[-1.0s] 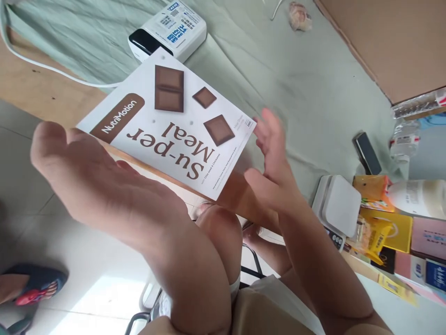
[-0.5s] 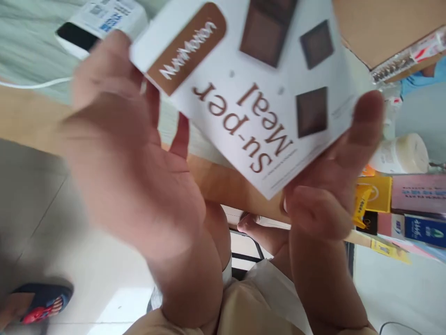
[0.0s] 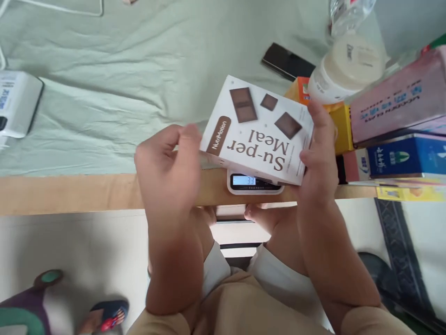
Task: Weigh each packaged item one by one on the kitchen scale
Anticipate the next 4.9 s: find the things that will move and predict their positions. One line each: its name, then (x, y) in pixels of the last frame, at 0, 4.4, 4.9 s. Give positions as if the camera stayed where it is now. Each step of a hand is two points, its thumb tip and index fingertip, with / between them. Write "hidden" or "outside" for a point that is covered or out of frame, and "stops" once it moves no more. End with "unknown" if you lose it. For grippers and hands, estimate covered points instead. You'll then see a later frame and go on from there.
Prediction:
white Super Meal box: (256, 132) (85, 169) (85, 169)
blue Yunnan Baiyao toothpaste box: (408, 156) (392, 117) (263, 145)
left hand: (193, 124)/(206, 151) (250, 226)/(205, 171) (235, 193)/(206, 171)

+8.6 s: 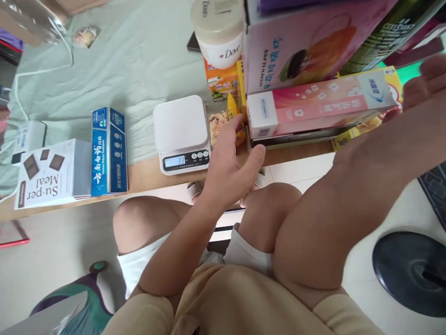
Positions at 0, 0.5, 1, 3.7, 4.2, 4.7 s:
pink toothpaste box: (321, 102) (312, 99) (112, 124) (88, 157) (88, 157) (81, 162)
left hand: (262, 147)/(252, 119) (257, 170)/(248, 122) (78, 145)/(92, 121) unknown

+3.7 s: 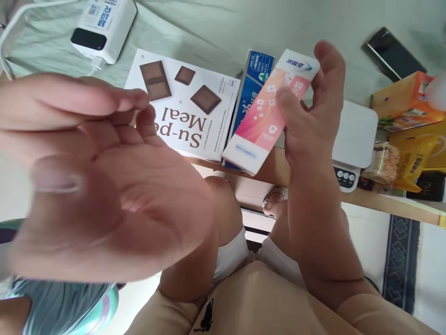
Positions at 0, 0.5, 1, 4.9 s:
pink toothpaste box: (272, 112) (267, 109) (253, 109) (243, 104)
right hand: (281, 96)/(310, 51) (266, 124)/(287, 83) (256, 121)/(272, 84) unknown

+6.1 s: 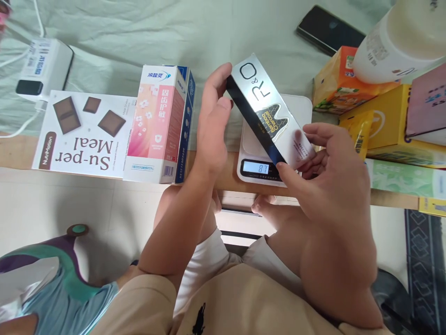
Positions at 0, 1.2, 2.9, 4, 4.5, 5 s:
silver and black R&O box: (270, 114) (241, 111) (204, 120) stops
green toothpaste box: (408, 179) (408, 179) (408, 179) (391, 186) (365, 215) (351, 131)
right hand: (282, 165)/(294, 136) (232, 162)/(241, 145) outside (435, 177)/(427, 184) outside (378, 181)/(398, 153)

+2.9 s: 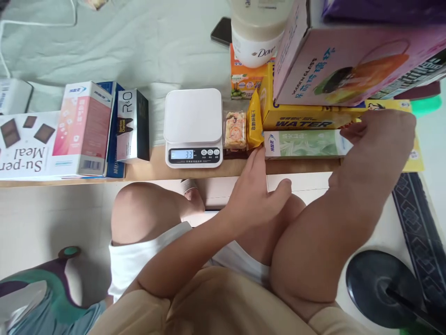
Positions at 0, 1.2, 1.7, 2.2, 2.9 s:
green toothpaste box: (307, 144) (299, 155) (226, 176) (186, 109) (191, 109)
left hand: (287, 179)/(275, 148) (273, 172)/(275, 145) (201, 209)/(178, 162) (112, 125)/(107, 70) (166, 107)/(175, 98)
right hand: (360, 117)/(356, 123) (311, 139)/(309, 146) (286, 126)/(287, 148) (200, 143)/(231, 119) (187, 150)/(208, 127)

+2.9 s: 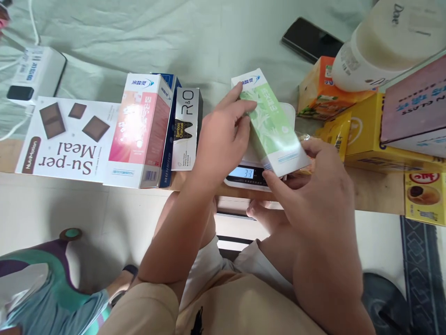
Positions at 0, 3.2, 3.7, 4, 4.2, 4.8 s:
green toothpaste box: (270, 123) hidden hidden (110, 124) stops
right hand: (266, 171)/(293, 149) (22, 215)/(76, 142) (80, 201)/(103, 163) (171, 169)/(160, 141) (176, 182)/(171, 156) (183, 169)/(182, 141)

